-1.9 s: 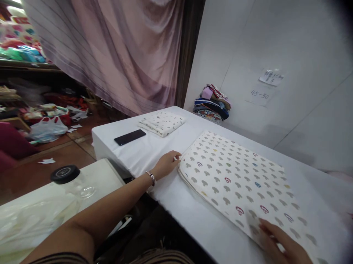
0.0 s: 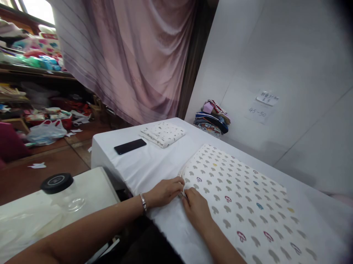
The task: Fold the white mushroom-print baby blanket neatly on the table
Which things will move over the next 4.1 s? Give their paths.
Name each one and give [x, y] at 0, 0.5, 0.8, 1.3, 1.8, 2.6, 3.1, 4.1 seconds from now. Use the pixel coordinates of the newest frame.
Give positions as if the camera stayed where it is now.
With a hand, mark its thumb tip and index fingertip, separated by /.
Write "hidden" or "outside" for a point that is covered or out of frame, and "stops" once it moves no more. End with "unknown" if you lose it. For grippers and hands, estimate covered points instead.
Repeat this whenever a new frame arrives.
left hand: [180, 192]/[182, 195] [180, 175]/[180, 175] [178, 175]/[179, 174] [178, 176]/[180, 174] [179, 172]/[180, 176] [187, 170]/[185, 169] [185, 168]/[184, 168] [184, 172]/[185, 167]
right hand: [183, 196]/[182, 198] [183, 181]/[182, 185] [182, 177]/[182, 181] [183, 178]/[182, 181] [179, 179]/[177, 182] [178, 192]/[175, 189] [179, 196]/[175, 188] [179, 187]/[181, 185]

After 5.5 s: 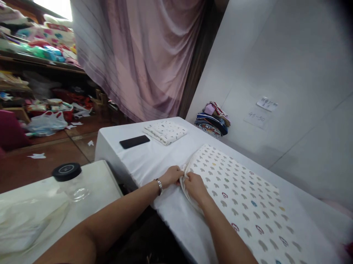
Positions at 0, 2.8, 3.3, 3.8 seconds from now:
white mushroom-print baby blanket: [237, 194] [223, 195] [236, 194] [232, 185]
right hand: [188, 179]/[185, 182] outside unknown

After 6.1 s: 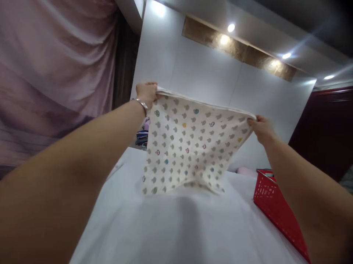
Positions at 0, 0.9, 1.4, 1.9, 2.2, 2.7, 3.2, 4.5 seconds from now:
white mushroom-print baby blanket: [192, 143] [175, 204] [177, 208] stops
left hand: [154, 81]/[159, 82] [107, 231]/[109, 232] [112, 252]/[113, 244] outside outside outside outside outside
right hand: [250, 120]/[246, 121] [235, 257]/[226, 252] outside outside outside outside outside outside

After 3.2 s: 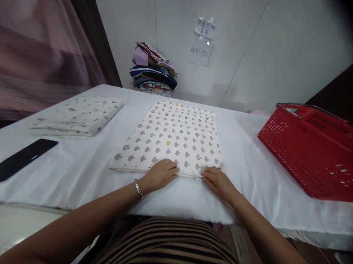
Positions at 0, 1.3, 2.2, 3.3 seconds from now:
left hand: [178, 174]/[179, 172] [179, 172]/[179, 173] [172, 147]/[174, 147] [169, 171]/[173, 169]
right hand: [204, 178]/[200, 176] [204, 177]/[201, 178] [210, 156]/[207, 158] [211, 182]/[203, 176]

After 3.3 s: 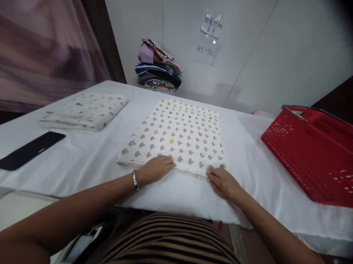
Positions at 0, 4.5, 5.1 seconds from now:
left hand: [172, 169]/[175, 167] [169, 173]/[172, 172] [145, 174]/[148, 167]
right hand: [212, 181]/[205, 175] [197, 184]/[190, 174] [177, 172]/[170, 169]

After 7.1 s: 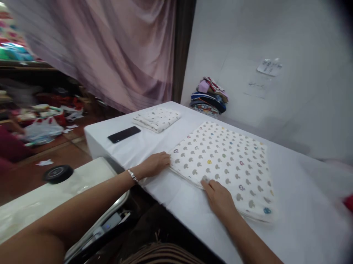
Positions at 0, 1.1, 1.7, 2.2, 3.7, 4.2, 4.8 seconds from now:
white mushroom-print baby blanket: [225, 159] [213, 152] [213, 152] [213, 152] [214, 151] [216, 151] [220, 151]
left hand: [168, 164]/[167, 168] [245, 204]/[241, 203] [265, 211]/[262, 214] [274, 213]/[264, 212] [266, 199]/[264, 202] [263, 199]/[260, 200] [277, 207]/[268, 204]
right hand: [209, 189]/[202, 183] [274, 215]/[272, 220] [269, 213]/[271, 218] [270, 213]/[271, 219] [270, 214]/[266, 213] [270, 209]/[271, 212] [277, 204]/[278, 208]

